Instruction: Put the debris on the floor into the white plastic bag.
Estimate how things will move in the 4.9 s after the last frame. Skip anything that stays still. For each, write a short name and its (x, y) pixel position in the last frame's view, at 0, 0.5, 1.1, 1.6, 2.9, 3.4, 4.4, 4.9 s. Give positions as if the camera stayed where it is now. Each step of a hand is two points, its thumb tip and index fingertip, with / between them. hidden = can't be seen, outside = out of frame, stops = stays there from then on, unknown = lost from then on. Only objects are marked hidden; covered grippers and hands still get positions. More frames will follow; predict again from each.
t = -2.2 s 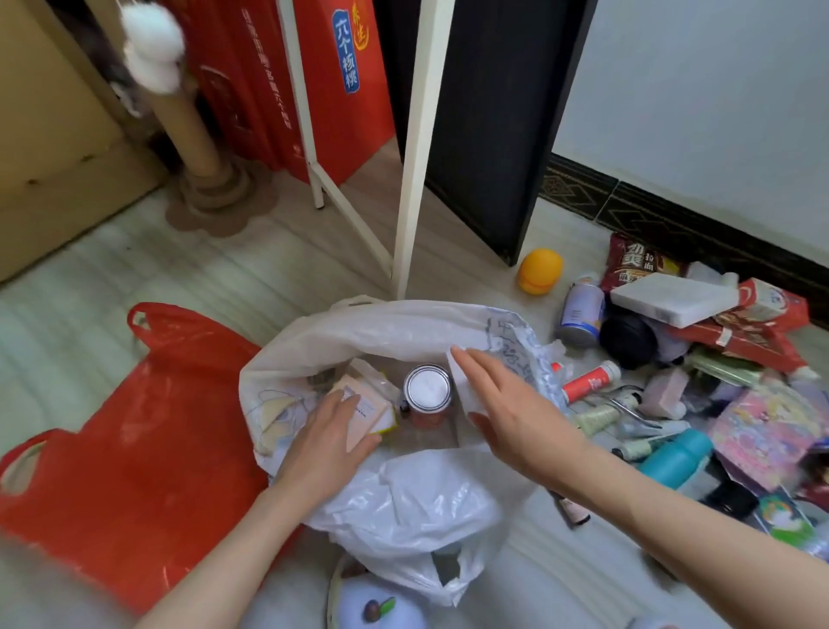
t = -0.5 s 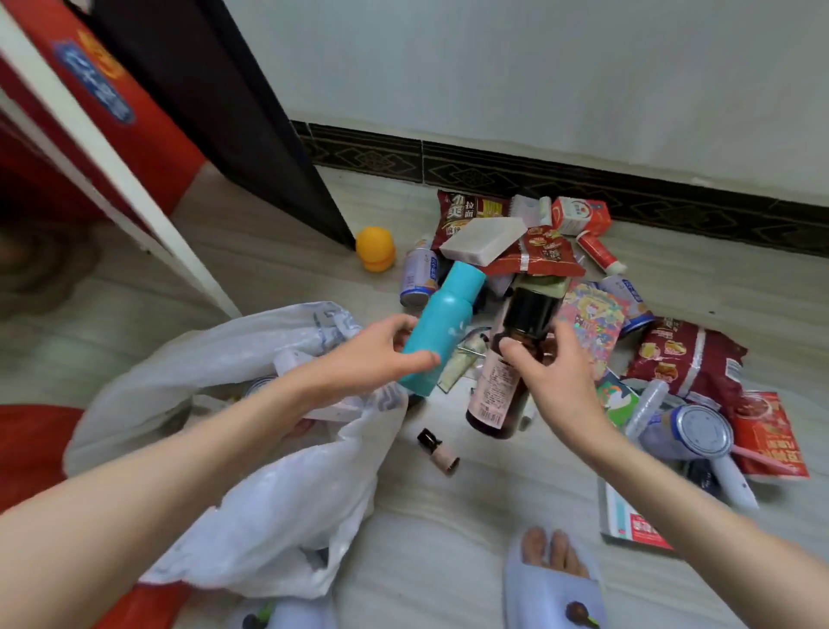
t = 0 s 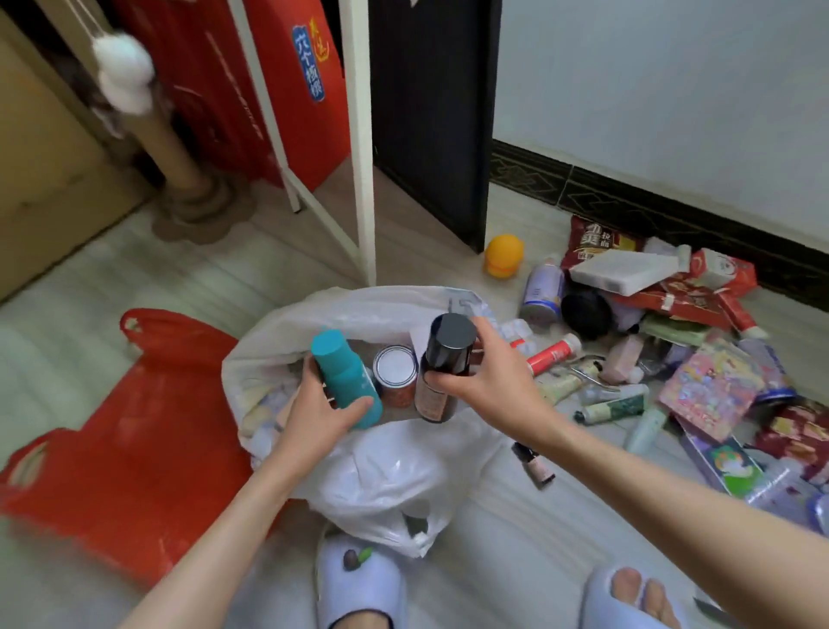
teal bottle: (346, 377) (360, 414) (379, 412) stops
dark brown bottle with pink label: (443, 368) (432, 416) (416, 411) hidden (414, 417) stops
small dark vial with pink label: (534, 464) (534, 464) (534, 464) hidden (571, 459) (325, 396) (364, 442) (364, 442)
white and red medicine box: (756, 592) (756, 592) (756, 592) (756, 592) (681, 520) (463, 372) (458, 379) (456, 382)
left hand: (373, 400)/(341, 354) (374, 418)/(357, 393) (380, 414)/(377, 377) (465, 432)/(463, 381) (573, 471)/(571, 457) (329, 398)/(320, 382) (493, 396)/(494, 360) (560, 412)/(575, 387)
right hand: (426, 375)/(446, 335) (422, 420)/(442, 390) (410, 423)/(415, 388) (512, 439)/(509, 378) (694, 551)/(695, 487) (450, 349)/(460, 376) (598, 414)/(606, 369) (642, 446)/(656, 439)

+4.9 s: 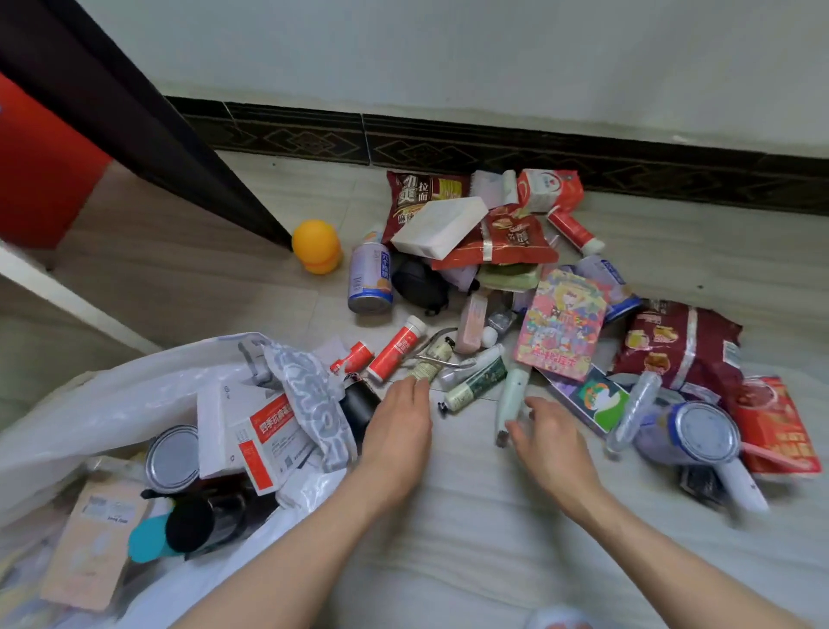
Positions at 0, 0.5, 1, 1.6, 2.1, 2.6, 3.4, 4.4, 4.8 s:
pale yellow-green cream tube: (431, 362) (436, 364) (383, 449) (31, 623) (101, 614) (166, 605) stops
mint green pen-shaped device: (512, 402) (517, 393) (482, 415) (151, 557) (243, 592) (228, 583) hidden hidden (263, 543)
black cylinder with silver grille: (360, 407) (360, 407) (360, 407) (360, 407) (360, 407) (360, 407) hidden (225, 428) (56, 551)
dark green cream tube: (474, 385) (474, 385) (474, 385) (474, 385) (474, 385) (474, 385) (474, 385) (364, 444) (166, 462)
left hand: (414, 418)/(426, 380) (426, 390)/(423, 367) (366, 462)/(366, 441) outside outside outside/(205, 628) (406, 409)/(395, 351) (248, 449)/(176, 374) (68, 566)/outside
right hand: (508, 421)/(524, 403) (503, 407)/(520, 411) (507, 462)/(494, 464) (162, 557)/(177, 533) (226, 596)/(260, 621) (228, 574)/(231, 537) (507, 496)/(479, 441) (355, 467)/(351, 432) (144, 479)/(148, 440)

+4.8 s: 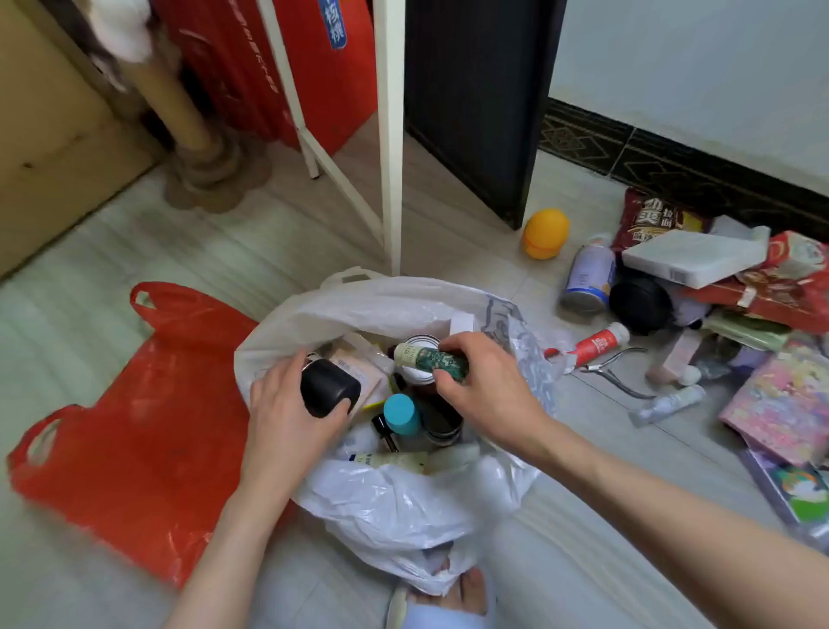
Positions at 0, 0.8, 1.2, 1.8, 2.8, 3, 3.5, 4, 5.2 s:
black cylinder with silver grille: (329, 386) (373, 438) (366, 433) stops
dark green cream tube: (430, 359) (392, 383) stops
red tube with white cap: (596, 346) (596, 346) (596, 346) (608, 342) (351, 350) (340, 358) (352, 360) (374, 364) (375, 364)
small white tube: (667, 406) (667, 406) (667, 406) (647, 420) (472, 361) (427, 343) (424, 311) (423, 324) (433, 322)
left hand: (343, 401)/(305, 348) (373, 443)/(369, 395) (560, 369)/(561, 328) (592, 350)/(590, 334) (355, 372)/(340, 343) (345, 374)/(330, 349) (350, 364)/(334, 352) (365, 369)/(365, 353) (553, 346)/(550, 335)
right hand: (435, 364)/(436, 337) (534, 391)/(527, 357) (655, 408)/(655, 372) (682, 434)/(674, 435) (462, 347)/(457, 342) (438, 333)/(429, 314) (416, 308)/(417, 298) (441, 325)/(437, 314) (626, 432)/(634, 414)

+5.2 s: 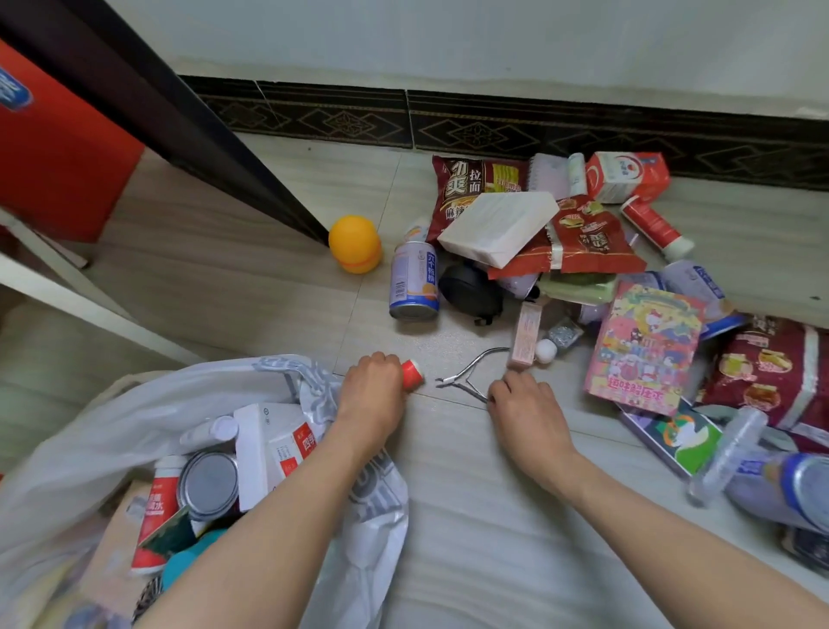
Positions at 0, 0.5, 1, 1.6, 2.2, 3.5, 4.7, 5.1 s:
white plastic bag: (194, 499) (194, 499) (194, 499) (194, 499) (194, 499) (194, 499) (217, 540) (207, 547)
red tube with white cap: (409, 375) (322, 344) (66, 559) (138, 519) (133, 525) stops
metal nippers: (470, 376) (422, 361) (162, 508) (191, 479) stops
lavender and blue drink can: (414, 280) (414, 280) (414, 280) (414, 280) (414, 280) (346, 299) outside (265, 611)
small pale pink box: (526, 335) (526, 335) (526, 335) (526, 335) (526, 335) (474, 360) hidden hidden
left hand: (395, 377)/(391, 362) (341, 352)/(318, 321) (52, 540)/(38, 531) (135, 534)/(125, 494) (412, 446)/(407, 390) (351, 303)/(318, 289) outside outside/(231, 570)
right hand: (505, 437)/(502, 418) (434, 378)/(433, 384) (154, 516)/(173, 500) (227, 495)/(227, 471) (535, 392)/(542, 363) (475, 366)/(484, 354) (366, 521)/(384, 537) (415, 527)/(406, 542)

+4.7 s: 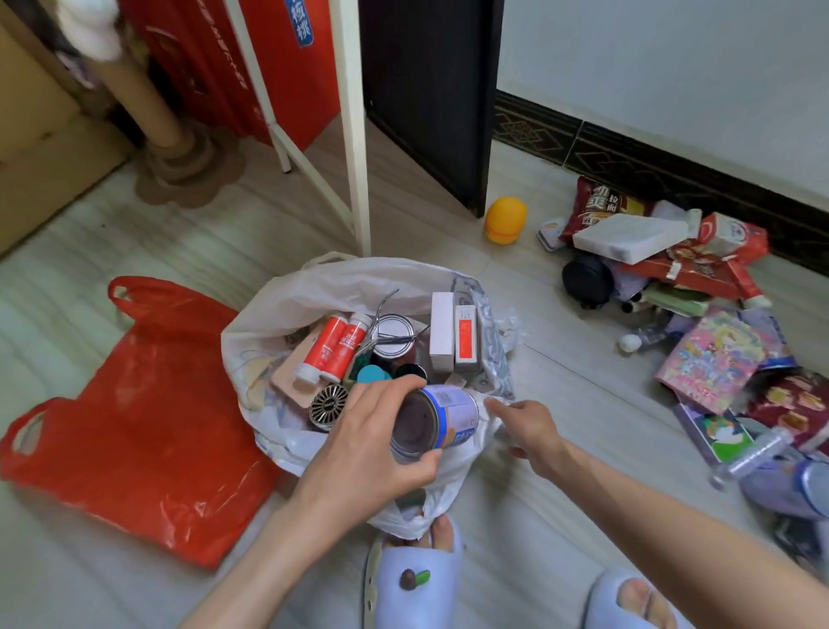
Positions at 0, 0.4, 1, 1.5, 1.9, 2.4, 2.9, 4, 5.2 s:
white plastic bag: (365, 383) (368, 381) (381, 382) (382, 381) (304, 357) (304, 357) (304, 357) (304, 357) (386, 385)
lavender and blue drink can: (434, 419) (464, 394) (501, 385) (503, 383) (486, 382) stops
colorful pink cartoon box: (711, 361) (711, 361) (711, 361) (711, 361) (711, 361) (711, 361) (703, 362) (333, 344) (401, 306)
lavender and blue drink can: (790, 488) (790, 488) (790, 488) (790, 488) (790, 488) (797, 486) (786, 484) (471, 354) (485, 423)
left hand: (434, 453)/(425, 382) (467, 424)/(458, 360) (493, 387)/(514, 354) (497, 387)/(511, 356) (589, 416)/(599, 368) (663, 421)/(687, 378) (690, 373)/(674, 357) (297, 365)/(305, 357) (440, 492)/(431, 492)
right hand: (485, 399)/(492, 416) (518, 415)/(516, 418) (553, 423)/(553, 425) (549, 417)/(549, 422) (670, 437)/(683, 395) (808, 500)/outside (786, 469)/(811, 443) (456, 355)/(482, 300) (473, 428)/(503, 390)

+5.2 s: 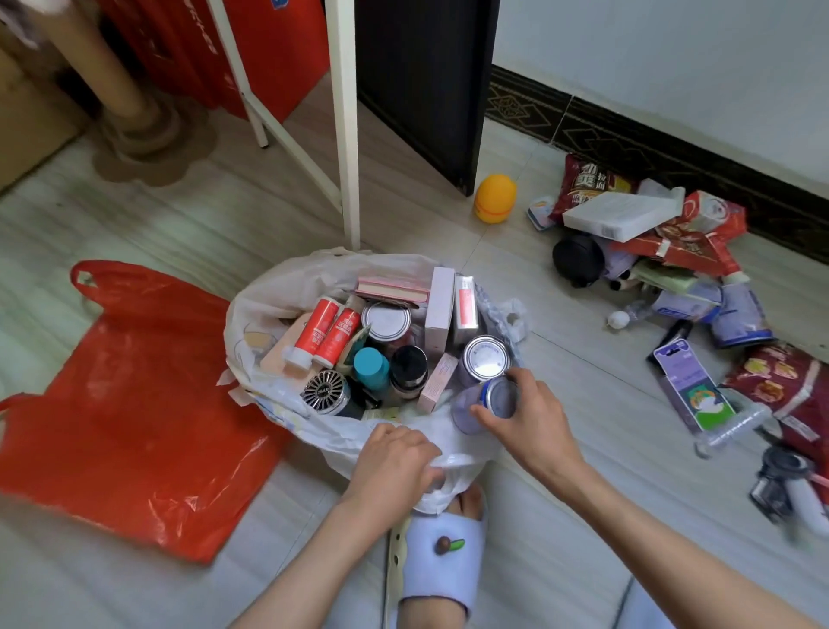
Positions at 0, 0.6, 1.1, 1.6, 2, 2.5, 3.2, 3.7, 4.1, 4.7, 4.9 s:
white plastic bag: (376, 370) (366, 370) (367, 400) (369, 402) (387, 387) (383, 380) (353, 336) stops
colorful pink cartoon box: (392, 289) (392, 289) (392, 289) (392, 289) (392, 289) (439, 281) (450, 304) (458, 322) stops
purple and green box: (693, 386) (693, 386) (693, 386) (693, 386) (693, 386) (693, 386) (693, 386) (693, 386) (696, 396) (674, 423) (664, 432)
left hand: (443, 474)/(433, 474) (451, 478)/(443, 492) (361, 254)/(364, 241) (327, 234)/(325, 229) (343, 216)/(344, 214) (343, 194)/(345, 191) (549, 324)/(551, 278) (609, 447)/(650, 403) (687, 397)/(727, 368) (669, 437)/(674, 391) (660, 448)/(662, 398)
right hand: (475, 408)/(502, 370) (481, 420)/(486, 408) (483, 282)/(479, 282) (494, 295)/(488, 301) (529, 299)/(523, 303) (404, 292)/(400, 278) (640, 369)/(641, 314) (795, 508)/(827, 482) (803, 520)/outside (792, 484)/(817, 459) (781, 476)/(803, 486)

